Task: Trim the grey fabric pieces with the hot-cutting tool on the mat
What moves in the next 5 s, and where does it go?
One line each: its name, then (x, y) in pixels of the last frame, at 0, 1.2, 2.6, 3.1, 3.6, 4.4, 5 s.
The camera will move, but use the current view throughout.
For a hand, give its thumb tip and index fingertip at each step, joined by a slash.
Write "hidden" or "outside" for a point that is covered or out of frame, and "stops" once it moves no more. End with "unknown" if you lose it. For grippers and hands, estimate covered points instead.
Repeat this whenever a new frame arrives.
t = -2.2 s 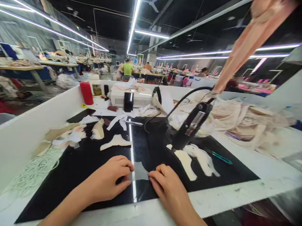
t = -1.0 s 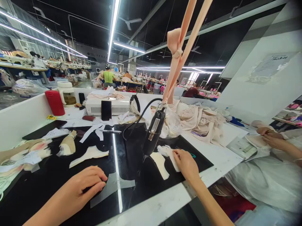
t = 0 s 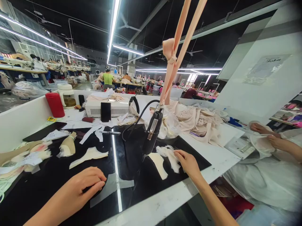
grey sheer fabric piece: (172, 156) (183, 150) (118, 186) (119, 192) (116, 206) (117, 184) (117, 184)
left hand: (103, 184)/(101, 191) (102, 181)/(100, 188) (108, 172)/(101, 184) (109, 172)/(100, 183) (108, 205)/(103, 213) (119, 182)/(114, 191) (115, 185)/(111, 190)
right hand: (173, 151)/(175, 148) (185, 143)/(184, 140) (137, 183)/(142, 202) unknown

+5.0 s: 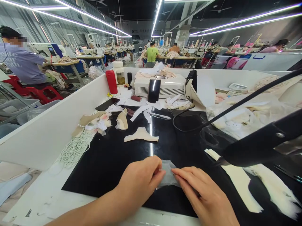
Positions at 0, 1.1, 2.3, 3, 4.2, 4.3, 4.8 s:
grey sheer fabric piece: (168, 173) (166, 173) (177, 179) stops
black hot-cutting tool: (269, 144) (269, 144) hidden (229, 136) (224, 134) (223, 134) (290, 163)
left hand: (163, 172)/(160, 175) (161, 172)/(161, 177) (183, 206)/(172, 185) (186, 205)/(173, 187) (184, 204)/(173, 186) (185, 204)/(172, 186) (180, 200)/(174, 187)

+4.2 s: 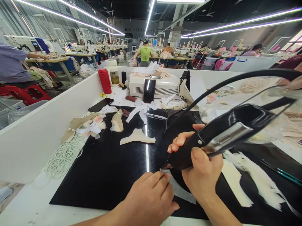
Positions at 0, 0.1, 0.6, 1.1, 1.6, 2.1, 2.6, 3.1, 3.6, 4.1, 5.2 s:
grey sheer fabric piece: (176, 188) (176, 188) (176, 188) (176, 188) (176, 188) (176, 188) (176, 188) (176, 188) (177, 190) (154, 191) (148, 195)
grey sheer fabric piece: (176, 186) (176, 186) (176, 186) (176, 186) (176, 186) (176, 186) (176, 186) (176, 186) (177, 188) (154, 191) (148, 194)
black hot-cutting tool: (221, 136) (219, 136) (277, 160) (292, 168) (281, 167) (294, 166) (280, 167) (291, 175) (286, 164) (223, 151) (213, 152)
left hand: (182, 205)/(170, 187) (183, 205)/(170, 187) (178, 201)/(171, 188) (177, 204)/(174, 187) (189, 220)/(187, 196) (187, 219)/(189, 197) (189, 220)/(190, 198) (186, 217)/(188, 196) (160, 201)/(165, 188) (145, 192)/(146, 184) (146, 191)/(148, 180)
right hand: (189, 142)/(193, 129) (188, 142)/(192, 129) (243, 171)/(235, 145) (259, 183)/(252, 153) (250, 181)/(246, 154) (261, 181)/(255, 152) (247, 178)/(245, 153) (263, 190)/(254, 161) (239, 185)/(241, 162) (181, 171)/(189, 146) (170, 172)/(183, 148)

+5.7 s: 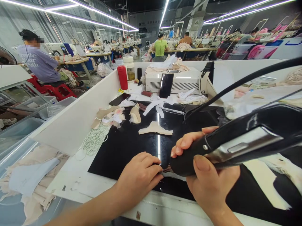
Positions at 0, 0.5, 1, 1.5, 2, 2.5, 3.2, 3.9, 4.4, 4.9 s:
grey sheer fabric piece: (169, 173) (169, 173) (169, 173) (169, 173) (169, 173) (169, 173) (169, 173) (177, 175) (183, 176) (178, 176)
grey sheer fabric piece: (169, 173) (169, 173) (169, 173) (169, 173) (169, 173) (169, 173) (169, 173) (177, 174) (183, 175) (178, 175)
black hot-cutting tool: (238, 142) (236, 143) (236, 142) (236, 141) (233, 145) (231, 143) (228, 152) (248, 150) (272, 139) (248, 142)
left hand: (163, 173)/(163, 173) (163, 174)/(161, 170) (163, 177)/(161, 174) (161, 171)/(160, 174) (160, 175)/(161, 172) (161, 185)/(162, 179) (159, 184)/(161, 180) (160, 177)/(164, 174) (171, 190)/(182, 168) (170, 199)/(183, 168)
right hand: (193, 151)/(205, 133) (193, 152)/(204, 134) (190, 151)/(203, 135) (191, 151)/(203, 135) (193, 153)/(203, 135) (193, 152)/(203, 135) (197, 156)/(206, 136) (220, 150)/(234, 131) (221, 143)/(232, 130) (208, 144)/(222, 131)

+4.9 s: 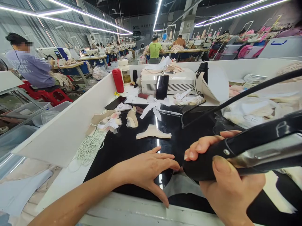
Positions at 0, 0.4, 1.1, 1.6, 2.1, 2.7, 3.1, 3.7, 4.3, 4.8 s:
grey sheer fabric piece: (180, 185) (180, 185) (180, 185) (167, 168) (168, 172) (168, 175) stops
grey sheer fabric piece: (180, 183) (180, 183) (180, 183) (168, 167) (169, 171) (168, 174) stops
black hot-cutting tool: (250, 149) (254, 157) (262, 162) (292, 153) (258, 137) (266, 147) (260, 146) (280, 168) (271, 149) (266, 148)
left hand: (172, 209)/(183, 174) (171, 209)/(184, 171) (169, 202)/(178, 177) (153, 152)/(155, 155) (176, 203)/(176, 164) (174, 203)/(177, 162) (174, 202)/(176, 162) (174, 201)/(177, 166) (174, 200)/(178, 161) (175, 201)/(180, 162)
right hand: (208, 153)/(221, 137) (210, 163)/(221, 143) (216, 168)/(222, 144) (241, 152)/(251, 136) (208, 143)/(222, 130) (211, 152)/(222, 136) (209, 154)/(221, 138) (223, 173)/(229, 148) (216, 154)/(227, 138) (209, 151)/(225, 139)

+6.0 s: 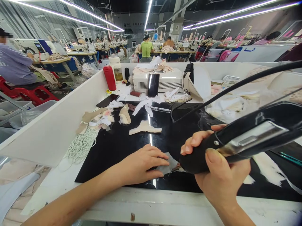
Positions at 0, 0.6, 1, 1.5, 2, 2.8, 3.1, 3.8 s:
black hot-cutting tool: (243, 138) (250, 136) (248, 144) (243, 151) (242, 156) (261, 137) (269, 136) (271, 134)
left hand: (164, 178)/(172, 167) (165, 189)/(174, 174) (164, 191)/(176, 173) (167, 193)/(176, 173) (167, 196)/(175, 175) (170, 191)/(178, 168) (169, 190)/(176, 168) (167, 190)/(175, 168)
right hand: (203, 144)/(213, 131) (209, 142)/(219, 129) (205, 152)/(213, 135) (200, 159)/(208, 141) (204, 163)/(209, 142) (212, 141)/(225, 131) (218, 137)/(231, 128) (226, 133)/(241, 127)

